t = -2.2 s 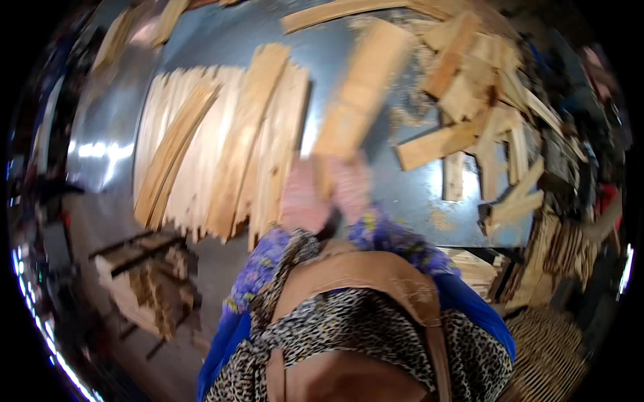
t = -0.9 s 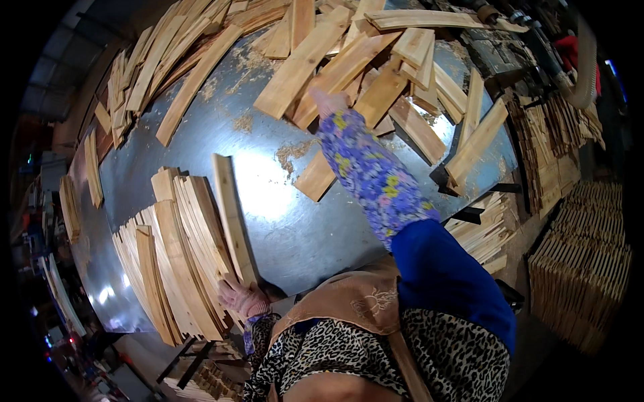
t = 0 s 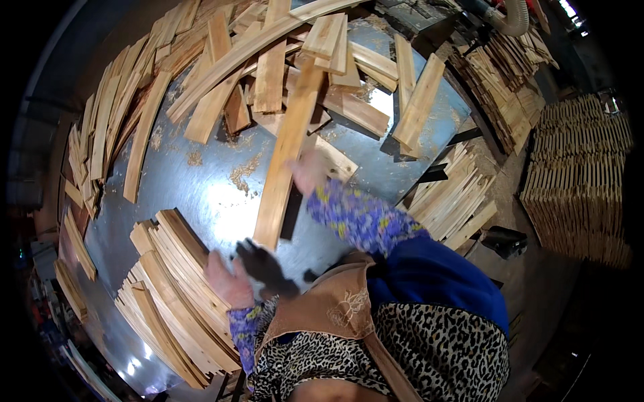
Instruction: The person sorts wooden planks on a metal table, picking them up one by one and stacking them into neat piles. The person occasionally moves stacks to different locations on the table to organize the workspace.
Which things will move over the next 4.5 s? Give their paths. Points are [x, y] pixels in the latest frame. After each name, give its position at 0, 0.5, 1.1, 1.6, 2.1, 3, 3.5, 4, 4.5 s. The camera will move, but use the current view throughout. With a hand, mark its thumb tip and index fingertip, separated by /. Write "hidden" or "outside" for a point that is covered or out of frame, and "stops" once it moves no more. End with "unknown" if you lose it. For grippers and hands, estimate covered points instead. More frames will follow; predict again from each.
long golden wooden plank: [287, 156] [203, 249] [204, 254] [204, 237] [191, 235] hidden hidden hidden hidden
pale wooden plank: [419, 100] [429, 93] [375, 116] [221, 212] [192, 221] [192, 221] [192, 221] [192, 221] hidden
pale curved wooden plank: hidden [197, 92] [197, 92] [197, 92] [197, 92] [190, 118] [171, 210] [168, 284] [164, 296]
curved golden wooden plank: [146, 136] [146, 136] [146, 136] [146, 136] [146, 136] [146, 136] [146, 136] [145, 144] [174, 178]
knotted wooden plank: hidden hidden hidden hidden hidden hidden hidden [194, 70] [185, 78]
left hand: [236, 260]/[214, 251] [233, 277]/[217, 276] [282, 221]/[255, 208] [253, 266]/[242, 270] [250, 271]/[226, 265] [236, 260]/[213, 247] [215, 267]/[187, 261] [202, 318]/[180, 319] [177, 190]/[181, 188]
right hand: [284, 164]/[289, 155] [394, 130]/[421, 122] [385, 190]/[374, 170] [292, 275]/[281, 252] [216, 147]/[214, 150] [216, 117]/[216, 101] [188, 199]/[188, 193] [155, 134]/[139, 132] [187, 115]/[192, 87]

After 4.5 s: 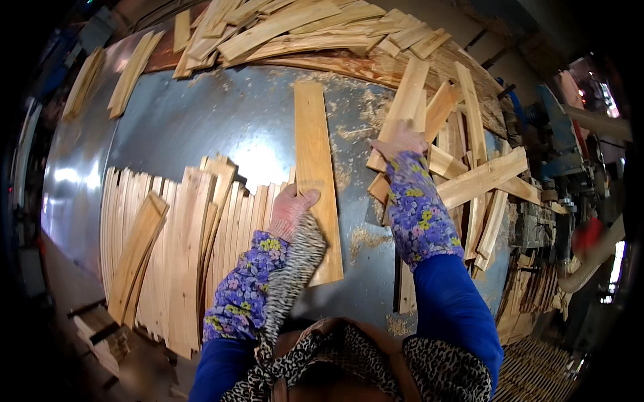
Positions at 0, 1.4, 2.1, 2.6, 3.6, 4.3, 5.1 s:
curved golden wooden plank: [317, 181] [187, 278] [187, 278] [187, 278] [187, 278] [187, 278] hidden
knotted wooden plank: [402, 109] [328, 216] [295, 278] [297, 251] hidden hidden hidden
wide brownish wooden plank: hidden [392, 171] [392, 171] [362, 248] [282, 228] [221, 277] [182, 273]
tan wooden plank: hidden [399, 208] [373, 266] [362, 286] [313, 257] [313, 257] [248, 244]
light wooden plank: hidden hidden [395, 174] [395, 174] [340, 259] [301, 264] [290, 265]
left hand: [310, 195]/[305, 187] [332, 240]/[329, 235] [301, 339]/[297, 332] [333, 304]/[342, 276] [307, 284]/[302, 270] [213, 355]/[203, 330] [216, 326]/[207, 308]
right hand: [373, 137]/[397, 121] [385, 220]/[391, 190] [382, 289]/[382, 276] [374, 309]/[377, 297] [338, 270]/[351, 251] [306, 258]/[297, 245] [283, 274]/[297, 248]

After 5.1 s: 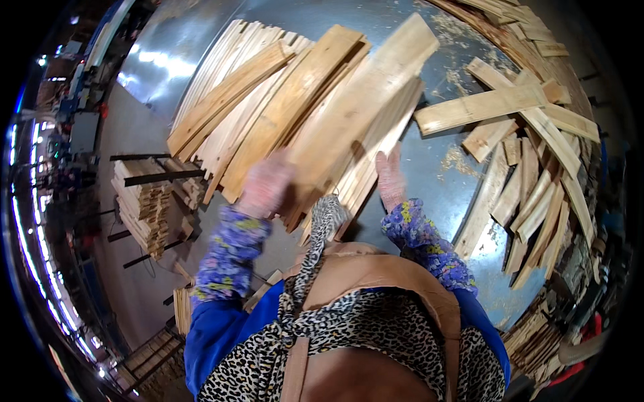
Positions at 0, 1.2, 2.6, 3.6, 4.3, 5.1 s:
tan wooden plank: [357, 116] [283, 99] hidden hidden hidden hidden
light wooden plank: [382, 156] [395, 136] hidden hidden hidden hidden
broad wooden plank: [481, 108] [481, 108] [481, 108] [314, 50] hidden hidden
bundle of long planks: hidden hidden [208, 39] [181, 51] [170, 48] outside
stack of curved planks: hidden [355, 140] [261, 77] [279, 75] stops
left hand: [291, 168]/[289, 153] [259, 167]/[243, 132] [184, 103]/[176, 83] [186, 95]/[188, 78] [184, 69]/[210, 69] outside
right hand: [378, 153]/[396, 144] [366, 157]/[400, 145] [246, 81]/[272, 73] [292, 78]/[303, 63] [213, 73]/[229, 62] [295, 105]/[313, 88]

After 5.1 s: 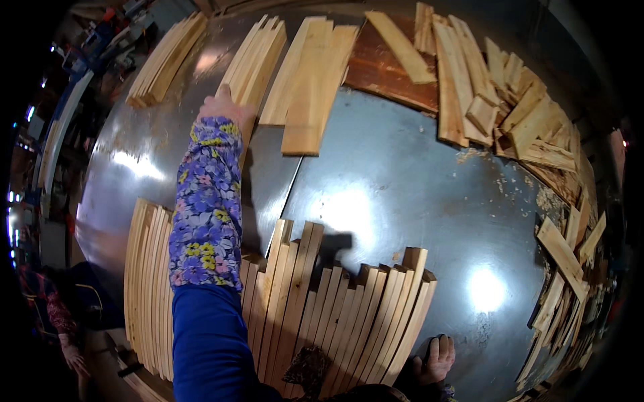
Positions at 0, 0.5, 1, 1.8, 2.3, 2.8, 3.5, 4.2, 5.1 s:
wide curved wooden plank: hidden hidden hidden [232, 77] [236, 70] [219, 131] [213, 271] [146, 316] hidden
stack of curved planks: [377, 322] [377, 322] [377, 322] [377, 322] [377, 322] [377, 322] [377, 322] [361, 335] [365, 344]
left hand: [253, 110]/[223, 89] [251, 118]/[229, 95] [229, 196]/[217, 171] [250, 98]/[229, 100] [230, 102]/[229, 100] [167, 183]/[180, 180] [171, 343]/[160, 334] [353, 363]/[332, 331] [316, 388]/[321, 378]
right hand: [415, 359]/[435, 340] [419, 357]/[439, 338] [413, 349]/[436, 330] [414, 359]/[437, 341] [412, 359]/[435, 341] [411, 353]/[433, 334] [406, 339]/[425, 319] [387, 337]/[384, 316] [375, 397]/[392, 374]

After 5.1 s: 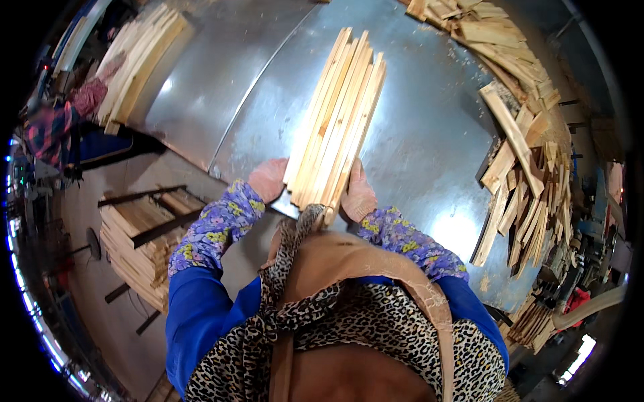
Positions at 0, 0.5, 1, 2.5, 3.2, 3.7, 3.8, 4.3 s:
stack of curved planks: [335, 121] [329, 126] [321, 116] [305, 126] [342, 126] stops
flat wooden slat: hidden hidden hidden [226, 254] [226, 254] [226, 254] [279, 197] [278, 206]
left hand: [288, 172]/[294, 164] [301, 136]/[296, 125] [320, 200]/[313, 179] [309, 203]/[307, 192] [329, 242]/[325, 234] [301, 208]/[295, 214] [302, 201]/[289, 209] [284, 209]/[276, 205]
right hand: [340, 183]/[357, 158] [345, 184]/[348, 163] [497, 134]/[508, 123] [340, 110]/[355, 108] [367, 158]/[368, 146] [373, 162]/[385, 139] [373, 161]/[384, 138] [371, 163]/[379, 140]

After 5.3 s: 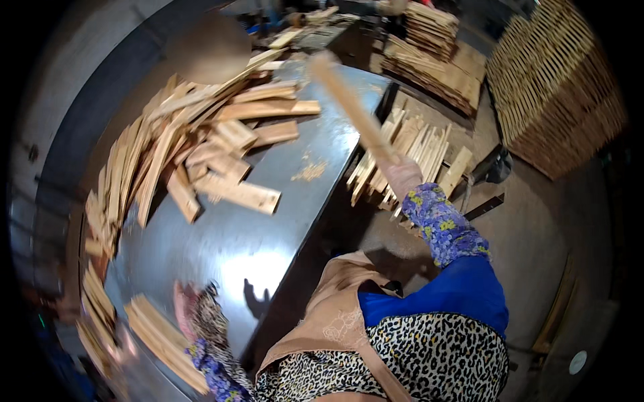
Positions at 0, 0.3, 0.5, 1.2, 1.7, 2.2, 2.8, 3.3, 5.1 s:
flat wooden slat: [357, 116] [409, 155] [391, 139] [398, 147] hidden hidden hidden hidden hidden
small bunch of planks: hidden hidden hidden hidden [195, 121] [202, 114] [213, 220] [166, 330] [179, 338]
pair of knotted planks: hidden hidden hidden hidden hidden [167, 184] [167, 184] [242, 233] [223, 289]
left hand: [184, 290]/[185, 279] [270, 234]/[267, 237] [286, 239]/[277, 245] [288, 239]/[278, 236] [286, 230]/[284, 229] [256, 243]/[253, 247] [223, 260]/[215, 252] [193, 341]/[182, 345] [221, 338]/[203, 343]
right hand: [380, 168]/[383, 164] [398, 167]/[403, 167] [383, 155]/[389, 158] [391, 158]/[401, 165] [389, 136]/[396, 139] [196, 110]/[195, 122] [233, 265]/[233, 260] [207, 243]/[212, 243] [190, 301]/[191, 294]

